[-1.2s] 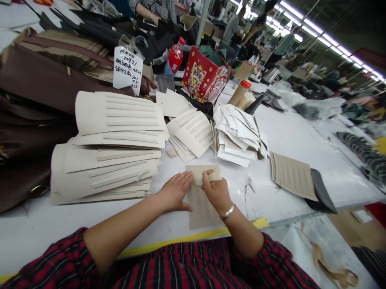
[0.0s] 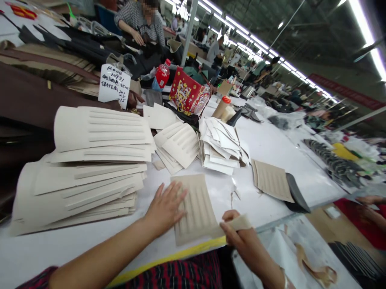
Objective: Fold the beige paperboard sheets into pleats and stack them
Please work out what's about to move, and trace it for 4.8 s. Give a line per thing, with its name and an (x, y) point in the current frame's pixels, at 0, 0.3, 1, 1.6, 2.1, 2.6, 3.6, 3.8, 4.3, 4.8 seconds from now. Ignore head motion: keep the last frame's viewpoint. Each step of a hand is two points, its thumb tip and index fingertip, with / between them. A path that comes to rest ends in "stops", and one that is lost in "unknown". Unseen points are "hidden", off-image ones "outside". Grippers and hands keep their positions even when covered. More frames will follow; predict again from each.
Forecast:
flat cream creasing tool: (232, 226) (205, 175) (185, 186) (188, 189) (216, 199) (189, 189) (199, 168) (194, 179) (194, 176) (198, 176)
left hand: (187, 210)/(190, 190) (191, 230)/(203, 222) (185, 231)/(200, 224) (190, 227)/(199, 219) (187, 229)/(199, 222) (194, 231)/(199, 214) stops
right hand: (222, 223)/(222, 225) (206, 181)/(210, 179) (190, 187)/(193, 185) (191, 190)/(195, 189) (221, 201)/(224, 199) (191, 191)/(194, 189) (190, 165)/(192, 179) (183, 181)/(191, 191) (185, 176)/(190, 188) (194, 174)/(196, 187)

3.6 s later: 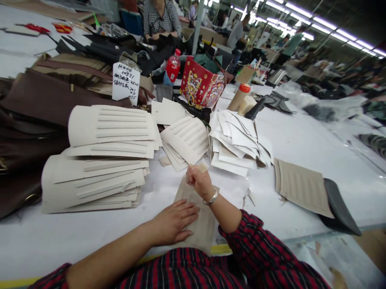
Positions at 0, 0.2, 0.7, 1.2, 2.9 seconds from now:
flat cream creasing tool: (200, 169) (194, 181) (195, 177) (199, 178) (214, 187)
right hand: (190, 166)/(192, 181) (181, 183)/(190, 194) (184, 177)/(190, 191) (193, 175)/(197, 190) (197, 182)/(202, 197)

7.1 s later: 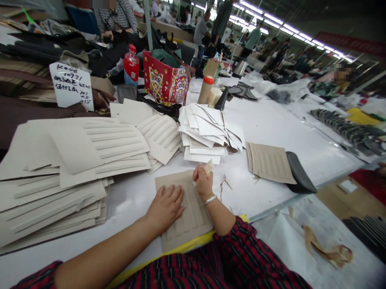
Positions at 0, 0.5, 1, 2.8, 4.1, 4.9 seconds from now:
beige ribbed sheet: (184, 209) (182, 208) (180, 207) (185, 208) (187, 212) (205, 206)
flat cream creasing tool: (207, 169) (200, 169) hidden (210, 170) (234, 191) hidden
left hand: (185, 207)/(185, 192) (185, 208)/(185, 193) (186, 208)/(186, 192) (191, 203)/(193, 189) (182, 169)/(177, 174) (197, 189)/(195, 181)

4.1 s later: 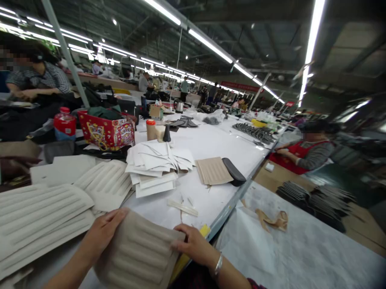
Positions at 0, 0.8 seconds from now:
beige ribbed sheet: (140, 253) (159, 236)
left hand: (128, 210)/(126, 216) (146, 223)/(146, 215)
right hand: (173, 249)/(171, 232) (185, 222)/(179, 218)

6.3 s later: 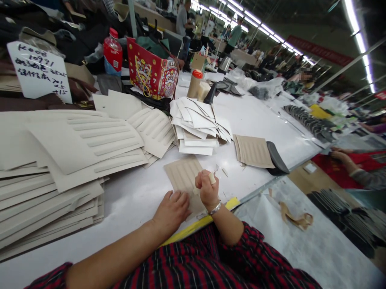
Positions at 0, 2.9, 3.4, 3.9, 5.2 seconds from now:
beige ribbed sheet: (188, 185) (211, 189) (261, 152) stops
flat cream creasing tool: hidden (244, 200) (257, 186) hidden (235, 167)

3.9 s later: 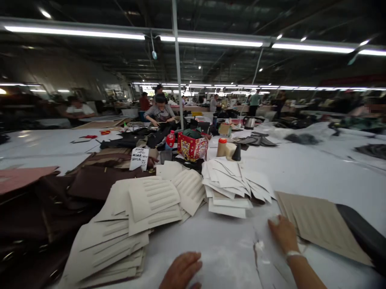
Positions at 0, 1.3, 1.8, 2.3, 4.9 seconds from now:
smooth beige sheet with white backing: hidden (258, 183) (257, 173) (289, 249) (209, 279)
right hand: (268, 216)/(271, 213) (266, 196)/(266, 198) (271, 174)/(267, 173) (293, 203)/(286, 202) outside

